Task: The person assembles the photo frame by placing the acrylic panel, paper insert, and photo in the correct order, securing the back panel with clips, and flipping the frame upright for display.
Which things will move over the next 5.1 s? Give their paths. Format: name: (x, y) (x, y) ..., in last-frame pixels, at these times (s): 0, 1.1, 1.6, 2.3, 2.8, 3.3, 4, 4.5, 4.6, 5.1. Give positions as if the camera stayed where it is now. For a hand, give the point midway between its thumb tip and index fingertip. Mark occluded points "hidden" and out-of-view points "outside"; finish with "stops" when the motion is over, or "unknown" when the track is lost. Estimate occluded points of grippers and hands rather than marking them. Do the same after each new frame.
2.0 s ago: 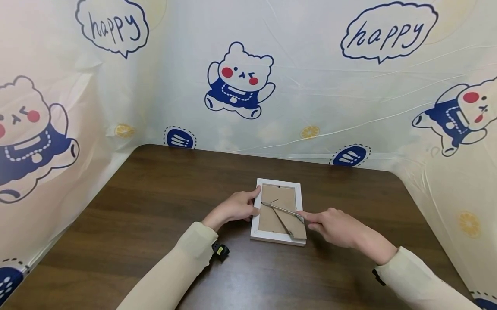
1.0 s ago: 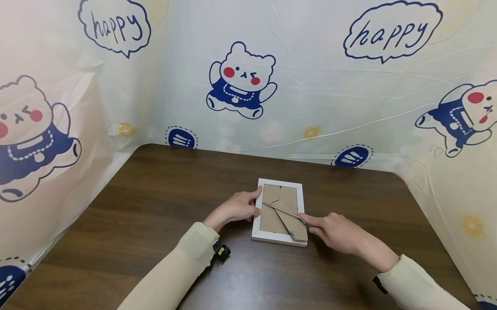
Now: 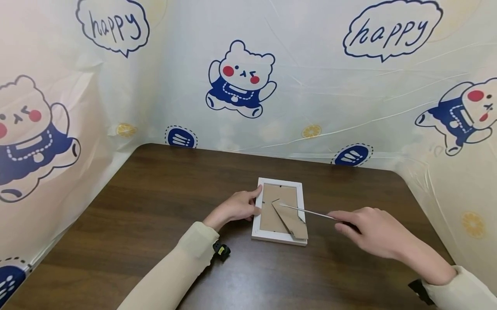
screwdriver with black and yellow handle: (330, 218) (330, 229) (327, 227) (324, 227) (316, 224) (317, 223) stops
right hand: (324, 222) (333, 236) (326, 234) (327, 230) (321, 227) (325, 225) (323, 225) (317, 224) stops

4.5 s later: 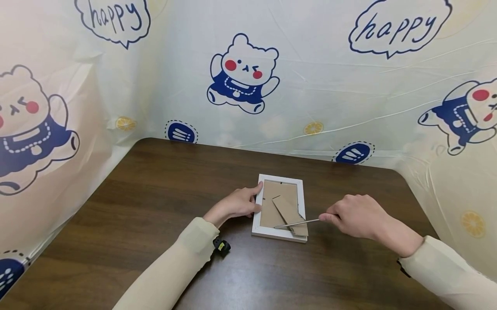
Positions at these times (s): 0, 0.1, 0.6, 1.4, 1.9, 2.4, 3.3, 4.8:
screwdriver with black and yellow handle: (320, 220) (320, 220) (320, 220) (320, 221) (319, 222) (319, 224) (319, 226) (338, 211)
right hand: (317, 222) (317, 222) (317, 224) (316, 225) (317, 227) (323, 230) (324, 234) (344, 217)

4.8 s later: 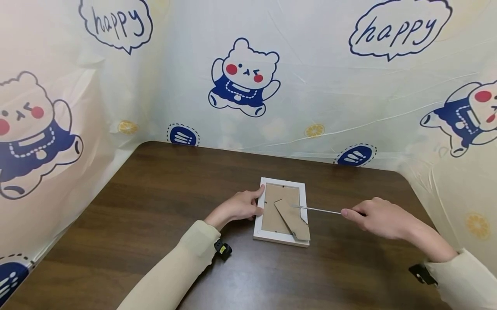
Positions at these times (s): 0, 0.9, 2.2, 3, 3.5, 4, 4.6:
screwdriver with black and yellow handle: (340, 214) (345, 218) (345, 225) (344, 224) (340, 221) (338, 218) (335, 216)
right hand: (346, 220) (348, 225) (349, 232) (340, 231) (336, 227) (343, 226) (340, 225)

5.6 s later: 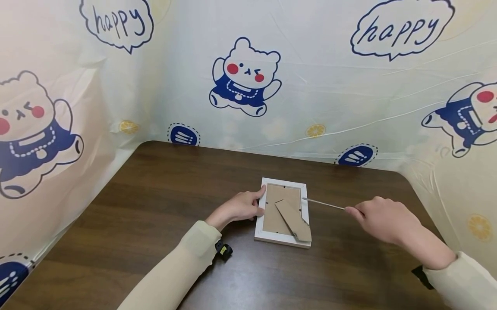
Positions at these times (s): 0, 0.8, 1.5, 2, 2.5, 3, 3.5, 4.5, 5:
screwdriver with black and yellow handle: (346, 209) (347, 198) (350, 196) (350, 198) (352, 198) (351, 198) stops
right hand: (344, 217) (342, 205) (342, 203) (342, 201) (349, 203) (349, 204) (351, 203) (350, 204) (337, 190)

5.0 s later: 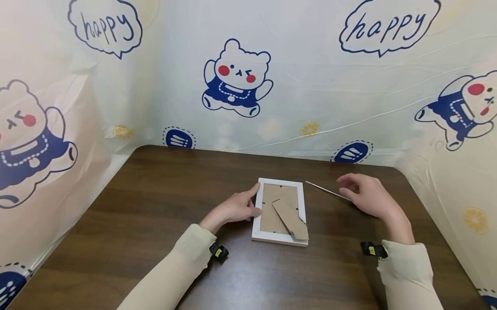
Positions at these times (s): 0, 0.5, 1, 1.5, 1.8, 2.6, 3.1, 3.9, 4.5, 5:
white photo frame: (280, 211) (280, 211) (280, 211) (280, 211) (280, 211) (276, 206) (272, 199) (262, 191) (259, 187) (264, 185)
left hand: (253, 197) (249, 205) (253, 216) (254, 219) (254, 220) (252, 214) (248, 198) (242, 185) (245, 186) (254, 191)
right hand: (332, 187) (312, 181) (295, 178) (294, 180) (291, 181) (288, 178) (287, 176) (284, 172) (284, 170) (284, 165)

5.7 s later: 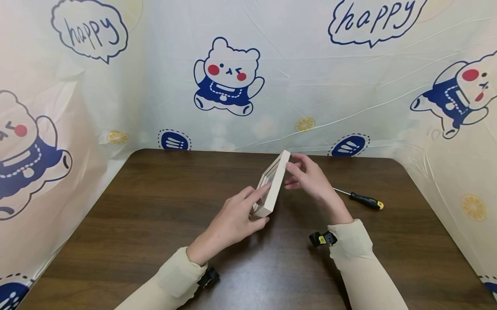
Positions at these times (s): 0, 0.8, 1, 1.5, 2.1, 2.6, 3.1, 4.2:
white photo frame: (271, 185) (277, 189) (278, 191) (276, 195) (275, 196) (274, 197) (274, 198) (271, 199)
left hand: (262, 201) (271, 212) (268, 214) (258, 210) (252, 210) stops
right hand: (281, 159) (287, 160) (288, 162) (291, 164) (291, 168) (290, 170) (289, 175) (281, 182)

